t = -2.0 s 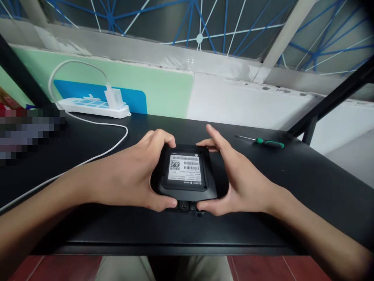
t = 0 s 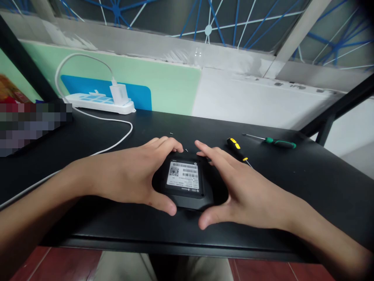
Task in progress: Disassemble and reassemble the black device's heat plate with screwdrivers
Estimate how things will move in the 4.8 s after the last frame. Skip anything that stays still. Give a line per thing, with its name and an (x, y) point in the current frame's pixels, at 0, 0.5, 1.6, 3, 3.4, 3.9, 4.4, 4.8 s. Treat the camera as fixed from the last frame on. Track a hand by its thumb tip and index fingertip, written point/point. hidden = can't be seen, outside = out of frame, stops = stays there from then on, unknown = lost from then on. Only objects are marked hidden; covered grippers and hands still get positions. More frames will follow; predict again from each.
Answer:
yellow and black screwdriver: (242, 155) (242, 155) hidden (204, 133) (196, 135) (204, 133) (227, 130) (235, 138)
small silver screw: (171, 133) (171, 133) (171, 133) (171, 133) (169, 133) (171, 135) (188, 142) (203, 157)
left hand: (177, 210)/(184, 156) (174, 210)/(178, 161) (184, 215)/(182, 161) (160, 100)/(168, 131) (158, 100)/(167, 131) (158, 98)/(167, 131) (167, 110)/(172, 135) (172, 123)/(176, 143)
right hand: (197, 229)/(194, 141) (197, 225)/(192, 144) (209, 160)/(210, 133) (217, 137)/(225, 131) (209, 141)/(217, 135) (217, 134)/(225, 130) (243, 120)/(245, 121) (250, 126)/(246, 119)

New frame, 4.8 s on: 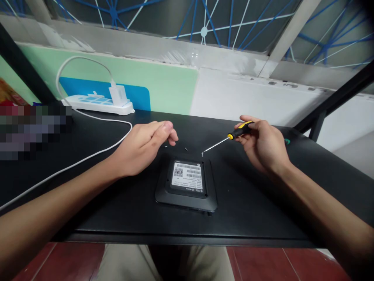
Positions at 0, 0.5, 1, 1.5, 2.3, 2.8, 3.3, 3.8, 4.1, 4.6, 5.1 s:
black device casing with white label: (187, 180) (187, 180) (187, 180) (187, 180) (187, 180) (186, 178) (185, 173) (185, 173) (185, 173) (189, 177) (189, 177)
yellow and black screwdriver: (232, 136) (231, 140) (237, 139) (246, 136) (219, 133) (239, 129) (233, 146) (229, 150) (230, 150) (229, 128) (200, 138)
small silver screw: (202, 155) (202, 162) hidden hidden hidden hidden hidden hidden hidden hidden hidden
small silver screw: (186, 149) (186, 149) (186, 149) (186, 149) (188, 149) (201, 146) (205, 178) (203, 184) hidden hidden hidden
left hand: (172, 122)/(176, 142) (174, 125)/(178, 145) (179, 139)/(179, 155) (182, 143)/(181, 157) (190, 168)/(185, 161) (184, 213)/(183, 171) (184, 204)/(184, 166) (185, 205)/(184, 165) (184, 204)/(184, 166) (182, 137)/(180, 149) (155, 97)/(168, 127)
right hand: (246, 124)/(242, 117) (245, 125)/(240, 118) (255, 128)/(250, 112) (268, 128)/(271, 105) (233, 127)/(236, 118) (257, 121)/(257, 109) (246, 127)/(242, 113) (243, 132)/(237, 115) (245, 132)/(240, 113) (246, 122)/(252, 110) (214, 136)/(220, 128)

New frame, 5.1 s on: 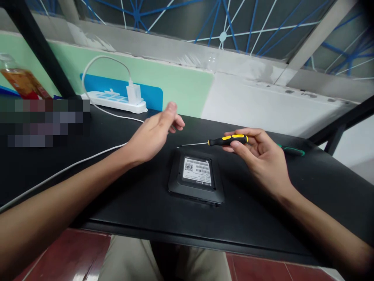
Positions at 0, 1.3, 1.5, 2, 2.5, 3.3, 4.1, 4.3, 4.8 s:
black device casing with white label: (196, 174) (196, 174) (196, 174) (196, 174) (196, 174) (201, 180) stops
yellow and black screwdriver: (214, 142) (221, 142) (228, 146) (220, 155) (219, 155) (252, 141) (251, 143) stops
small silver screw: (178, 147) (182, 151) (189, 164) (184, 180) hidden hidden hidden hidden hidden
left hand: (177, 99)/(183, 129) (179, 101)/(182, 128) (188, 111)/(186, 138) (216, 133)/(187, 171) (219, 164)/(187, 187) (206, 180)/(196, 176) (203, 196)/(201, 173) (200, 204)/(202, 173) (200, 208)/(204, 173)
right hand: (230, 142)/(236, 134) (239, 136)/(242, 130) (246, 132)/(246, 128) (238, 138)/(235, 134) (238, 139)/(235, 134) (277, 120)/(275, 112) (282, 124)/(276, 111) (276, 126)/(273, 110) (274, 127)/(275, 109)

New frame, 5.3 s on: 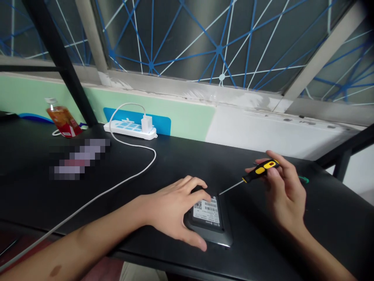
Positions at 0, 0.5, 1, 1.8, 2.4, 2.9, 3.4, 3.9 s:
black device casing with white label: (206, 213) (207, 213) (208, 213) (209, 213) (209, 213) (209, 214) (207, 206) (206, 206)
yellow and black screwdriver: (248, 178) (249, 178) (250, 178) (247, 175) (250, 177) (248, 183) (246, 190) (246, 191)
left hand: (203, 255)/(211, 204) (205, 254)/(212, 201) (206, 254)/(213, 201) (208, 254)/(214, 200) (209, 254)/(214, 199) (208, 249)/(213, 198) (205, 237)/(208, 191) (205, 238)/(208, 190)
right hand: (266, 168)/(267, 152) (264, 167)/(266, 152) (257, 168)/(265, 152) stops

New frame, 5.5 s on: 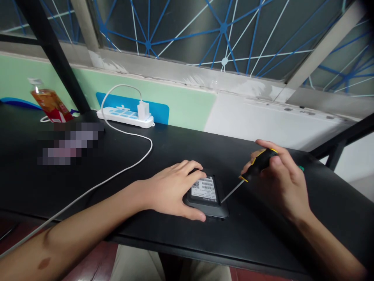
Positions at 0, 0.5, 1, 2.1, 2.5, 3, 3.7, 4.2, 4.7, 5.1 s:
yellow and black screwdriver: (245, 177) (242, 180) (245, 178) (218, 168) (224, 168) (221, 170) (223, 169) (222, 171) (222, 173) (234, 168)
left hand: (204, 225)/(208, 180) (190, 224)/(206, 179) (194, 227)/(204, 176) (194, 217)/(203, 171) (196, 218)/(203, 174) (196, 220)/(203, 176) stops
right hand: (267, 155)/(256, 141) (262, 157)/(251, 143) (261, 158)/(252, 143) (229, 153)/(238, 138) (238, 156)/(250, 142) (237, 155)/(241, 140) (245, 155)/(238, 136) (248, 156)/(239, 136) (242, 157)/(241, 137) (242, 153)/(263, 130)

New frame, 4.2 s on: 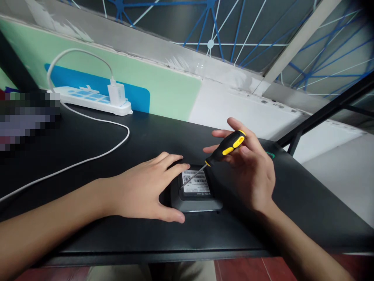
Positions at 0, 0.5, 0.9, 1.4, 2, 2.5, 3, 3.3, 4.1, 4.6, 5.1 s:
yellow and black screwdriver: (210, 161) (211, 162) (223, 156) (235, 144) (231, 143) (232, 144) (231, 145) (231, 144) (244, 151) (234, 158) (234, 160)
left hand: (183, 218)/(188, 167) (182, 218)/(188, 167) (182, 219)/(187, 167) (183, 221)/(187, 167) (183, 221)/(187, 167) (183, 221)/(187, 167) (183, 222)/(188, 167) (183, 221)/(188, 167) (184, 218)/(188, 164) (184, 214)/(185, 161) (183, 212)/(185, 159)
right hand: (237, 143)/(228, 122) (233, 143)/(230, 121) (232, 139)/(253, 114) (242, 129)/(262, 112) (247, 128)/(251, 116) (254, 127)/(252, 116) (253, 126)/(255, 115) (244, 126)/(255, 116) (260, 131)/(263, 117) (247, 132)/(249, 119) (248, 131)/(253, 122)

